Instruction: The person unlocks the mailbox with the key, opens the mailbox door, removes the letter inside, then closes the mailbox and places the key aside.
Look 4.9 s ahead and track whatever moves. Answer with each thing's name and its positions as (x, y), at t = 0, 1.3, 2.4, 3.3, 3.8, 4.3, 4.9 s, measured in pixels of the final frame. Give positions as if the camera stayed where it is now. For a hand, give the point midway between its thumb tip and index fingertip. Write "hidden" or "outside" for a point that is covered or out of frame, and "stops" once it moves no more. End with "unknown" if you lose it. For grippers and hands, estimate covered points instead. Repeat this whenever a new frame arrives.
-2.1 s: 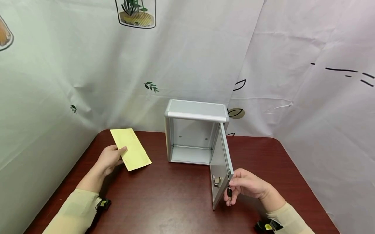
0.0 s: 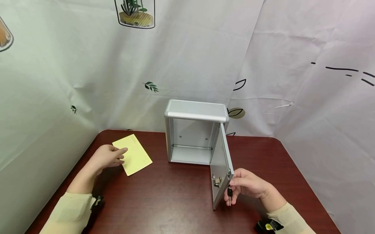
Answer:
silver mailbox door with red characters: (220, 165) (221, 166) (219, 165) (213, 164) (204, 161) (199, 155) (195, 149)
bunch of black-headed keys: (230, 192) (230, 192) (229, 192) (218, 191) (203, 186) (190, 178) (183, 169)
left hand: (119, 152) (156, 132) (163, 133) stops
right hand: (227, 191) (227, 192) (226, 192) (213, 192) (198, 186) (183, 177) (176, 167)

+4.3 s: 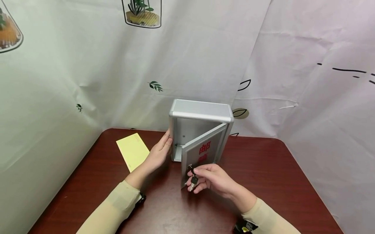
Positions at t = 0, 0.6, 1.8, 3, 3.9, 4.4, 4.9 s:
silver mailbox door with red characters: (203, 155) (200, 149) (199, 143) stops
bunch of black-headed keys: (194, 177) (187, 168) (182, 155) (182, 153) (182, 153) (183, 150) (184, 149)
right hand: (187, 177) (180, 166) (176, 153) (176, 151) (176, 150) (178, 150) (180, 150)

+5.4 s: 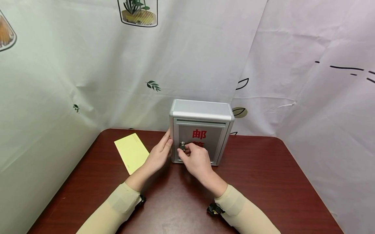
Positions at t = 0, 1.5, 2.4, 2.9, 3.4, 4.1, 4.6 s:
bunch of black-headed keys: (183, 149) (184, 149) (183, 150) (182, 152) (182, 157) (185, 174) (187, 181)
right hand: (178, 150) (179, 151) (179, 152) (177, 156) (177, 160) (180, 179) (183, 187)

